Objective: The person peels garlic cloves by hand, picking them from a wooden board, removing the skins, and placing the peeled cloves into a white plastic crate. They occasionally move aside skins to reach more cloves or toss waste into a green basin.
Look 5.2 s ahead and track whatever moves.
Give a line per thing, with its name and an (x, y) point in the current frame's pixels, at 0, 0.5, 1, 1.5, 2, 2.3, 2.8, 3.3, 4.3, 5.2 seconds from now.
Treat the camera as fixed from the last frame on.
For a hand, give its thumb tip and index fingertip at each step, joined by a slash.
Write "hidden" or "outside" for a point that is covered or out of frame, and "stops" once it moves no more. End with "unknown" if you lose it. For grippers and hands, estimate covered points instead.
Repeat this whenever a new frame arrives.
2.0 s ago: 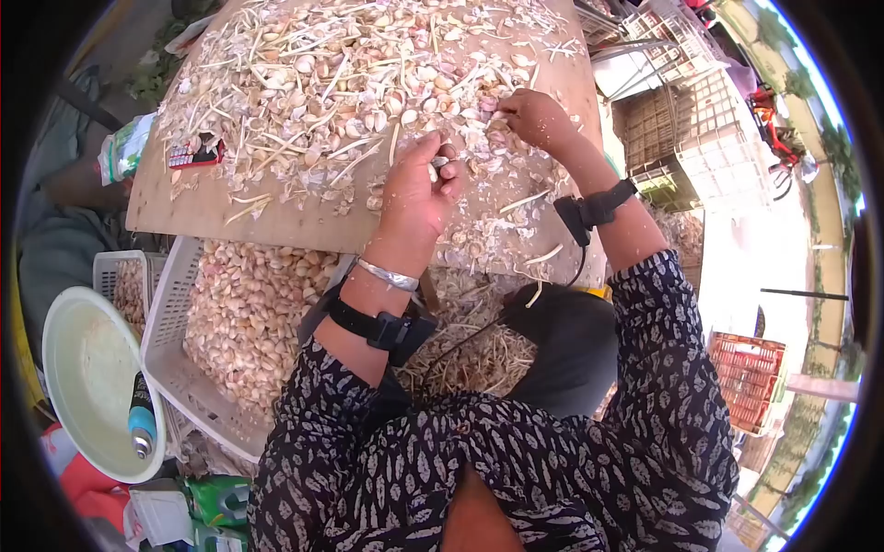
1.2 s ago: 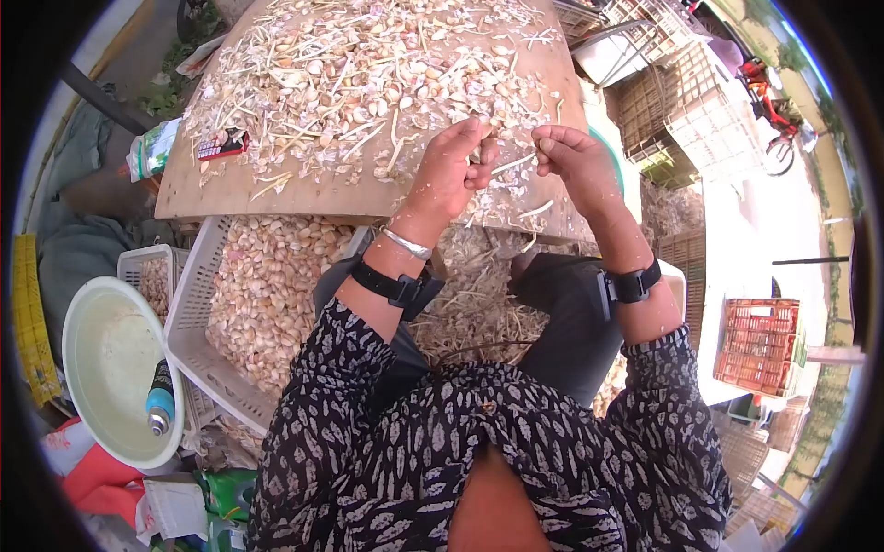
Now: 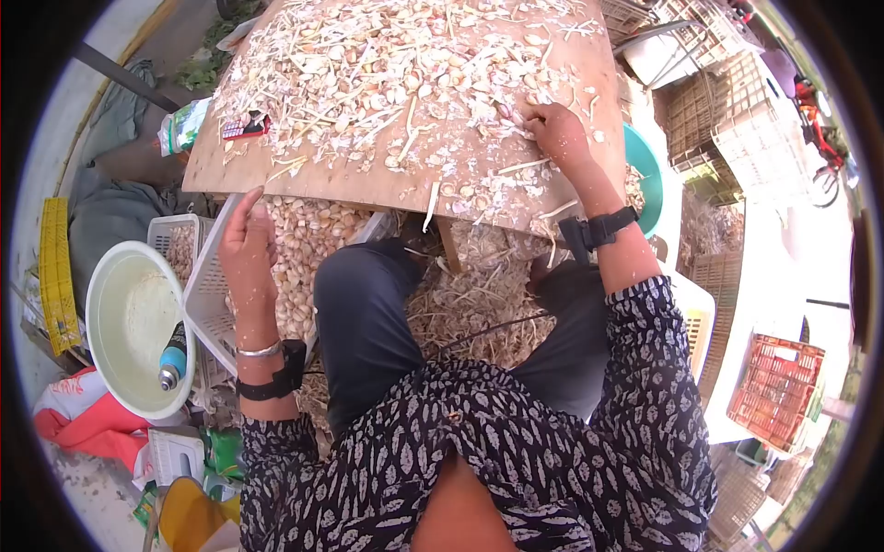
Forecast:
small bunch of garlic cloves: hidden hidden hidden hidden hidden (246, 464) (283, 307) (372, 273) hidden hidden
left hand: (264, 208)/(264, 192) (426, 237)/(422, 237) (392, 254)/(395, 257) unknown
right hand: (534, 121)/(535, 118) (418, 189)/(414, 191) (393, 235)/(386, 245) (415, 198)/(408, 206) (443, 184)/(436, 192) (511, 156)/(501, 155) (499, 152)/(489, 150) (508, 153)/(496, 149) (605, 115)/(595, 111) (492, 108)/(492, 109)

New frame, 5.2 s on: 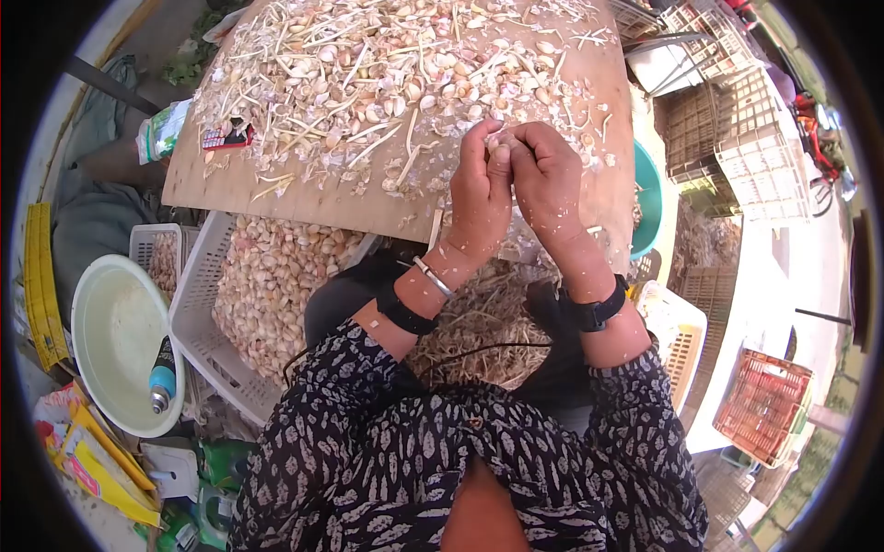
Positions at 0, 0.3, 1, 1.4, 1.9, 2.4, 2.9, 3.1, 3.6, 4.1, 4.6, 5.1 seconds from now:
plump white garlic clove: (496, 141) (472, 119) (457, 145) (305, 137) (336, 123) hidden hidden hidden hidden hidden hidden hidden
pinkish white garlic clove: hidden hidden hidden hidden hidden hidden hidden hidden hidden (496, 88) (445, 167) (432, 163)
left hand: (508, 144)/(501, 127) (475, 127)/(481, 115) (445, 120)/(462, 119) (287, 122)/(291, 113) (295, 130)/(316, 99) (488, 162)/(501, 138) (694, 325)/(694, 307) (575, 182)/(579, 174) (387, 107)/(390, 98) (429, 117)/(437, 110) (438, 139)/(453, 142) (397, 118)/(406, 123)
right hand: (510, 140)/(509, 140) (490, 123)/(488, 126) (503, 236)/(492, 226) (443, 202)/(443, 198) (417, 144)/(417, 129) (508, 384)/(488, 378) (681, 403)/(683, 397) (710, 398)/(704, 394) (512, 98)/(507, 93) (498, 82)/(493, 78) (505, 96)/(503, 94) (478, 97)/(474, 90)

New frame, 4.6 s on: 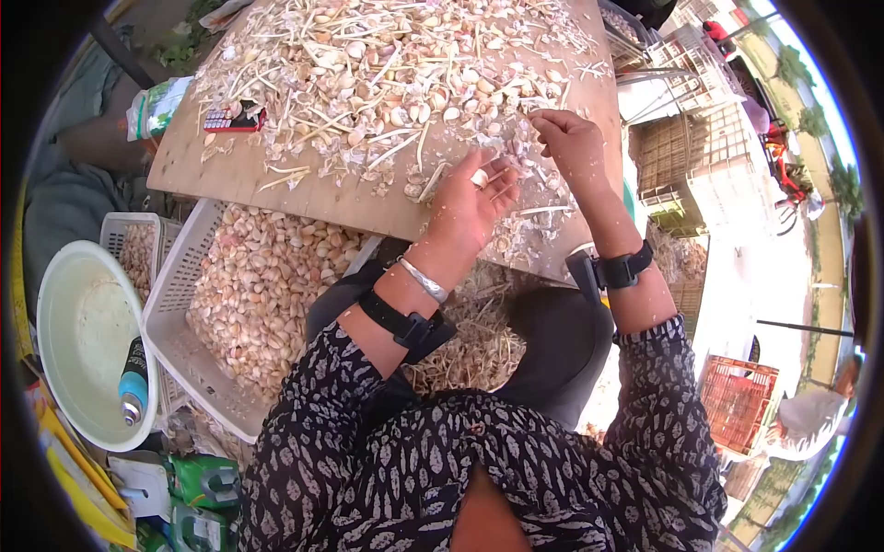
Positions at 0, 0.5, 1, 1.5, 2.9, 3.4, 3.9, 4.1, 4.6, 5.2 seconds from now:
pinkish white garlic clove: (479, 178) (469, 173) (459, 169) (448, 164) (412, 163) (397, 150) (462, 161) (488, 167) (551, 184) hidden
slender garlic clove: hidden hidden hidden hidden hidden hidden (648, 282) (665, 275) (690, 264) hidden
left hand: (477, 152)/(489, 156) (436, 125)/(445, 132) (450, 137)/(460, 141) (427, 142)/(455, 144) (385, 141)/(409, 135) (364, 133)/(391, 120) (512, 174)/(499, 175) (550, 201)/(539, 194) (557, 162)/(567, 169) (698, 399)/(710, 380)
right hand: (538, 121)/(533, 118) (505, 117)/(500, 109) (643, 440)/(625, 446) (498, 149)/(496, 125) (565, 113)/(530, 109) (447, 116)/(438, 107) (676, 278)/(661, 252) (706, 460)/(709, 453) (702, 276)/(697, 252) (689, 350)/(677, 340)

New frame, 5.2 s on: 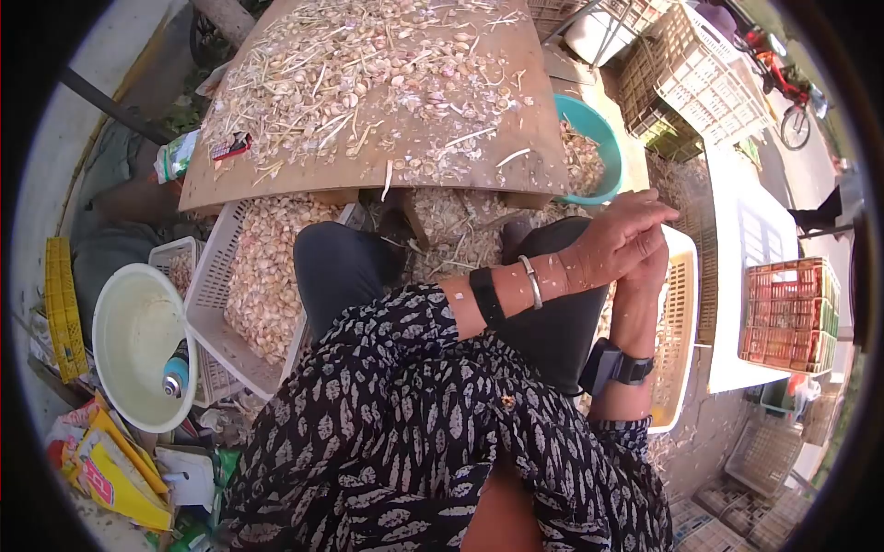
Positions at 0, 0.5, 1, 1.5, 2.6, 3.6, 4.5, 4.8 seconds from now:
purple-tinged garlic clove: hidden hidden (379, 78) hidden (328, 524) (325, 300) hidden hidden
left hand: (663, 241)/(671, 216) (437, 94)/(445, 90) (374, 82)/(381, 70) (251, 507)/(221, 502) (333, 527)/(309, 523) (322, 308)/(324, 289) (190, 489)/(202, 487) (218, 301)/(218, 295)
right hand: (658, 213)/(638, 205) (640, 184)/(638, 179) (455, 103)/(455, 105) (482, 157)/(471, 156) (626, 248)/(624, 230) (331, 315)/(329, 300) (326, 185)/(325, 176) (496, 83)/(493, 80)

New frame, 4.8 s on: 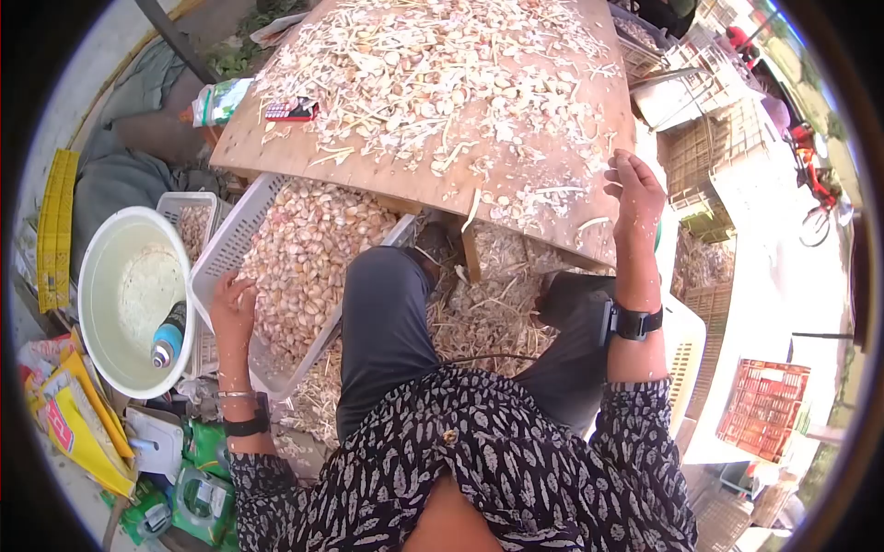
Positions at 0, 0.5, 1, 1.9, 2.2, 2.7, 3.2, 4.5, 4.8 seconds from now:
garlic piece with loose skin: hidden hidden (583, 112) (602, 115) (538, 163) hidden hidden hidden hidden
tan garlic clove: hidden hidden hidden (580, 105) (649, 167) hidden hidden hidden hidden
left hand: (243, 289)/(245, 281) (558, 107)/(558, 102) (591, 111)/(595, 98) (579, 111)/(594, 87) (526, 146)/(540, 141) (703, 267)/(703, 282) (514, 113)/(519, 114) (501, 107)/(510, 110) (507, 112)/(518, 115)
right hand: (622, 159)/(616, 153) (598, 116)/(593, 112) (593, 120)/(584, 114) (590, 99)/(575, 98) (664, 162)/(638, 147) (786, 304)/(778, 283) (574, 88)/(571, 83) (565, 83)/(565, 82) (556, 87)/(541, 80)

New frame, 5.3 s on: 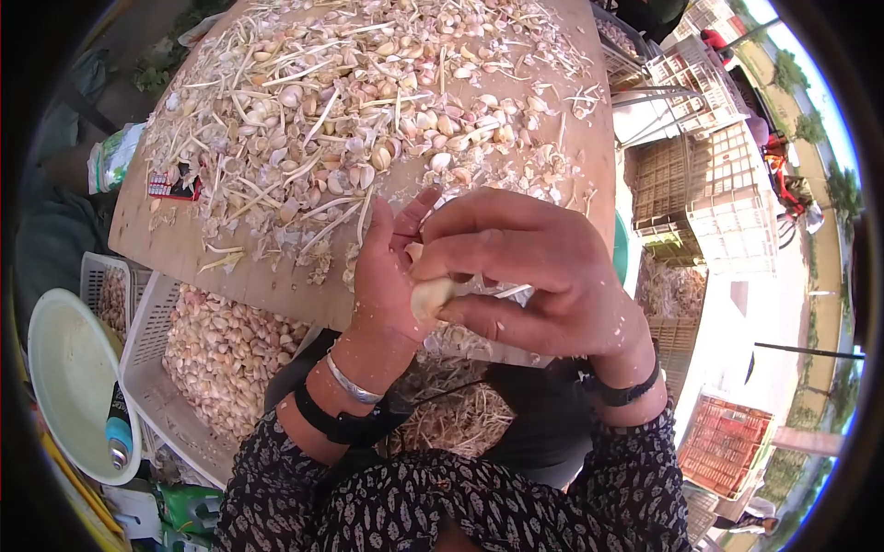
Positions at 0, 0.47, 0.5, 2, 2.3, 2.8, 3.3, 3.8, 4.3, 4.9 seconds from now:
tapered cream garlic clove: (432, 297) (400, 261) (400, 261) (418, 311) hidden hidden hidden (373, 513) hidden hidden
round pale garlic clove: hidden hidden hidden (527, 261) (497, 262) (526, 336) (509, 444) (392, 480) hidden hidden
left hand: (395, 204)/(437, 208) (393, 202)/(407, 206) (393, 204)/(407, 207) (420, 221)/(450, 231) (497, 285)/(502, 277) (522, 334)/(527, 333) (511, 455)/(508, 440) (377, 490)/(389, 478) (454, 175)/(460, 155) (509, 144)/(518, 138)
right hand: (452, 296)/(434, 266) (536, 100)/(536, 96) (538, 101)/(538, 97) (531, 266)/(522, 228) (511, 276)/(508, 248) (533, 339)/(537, 321) (527, 440)/(517, 436) (684, 430)/(676, 424) (665, 315)/(657, 303) (579, 202)/(570, 189)

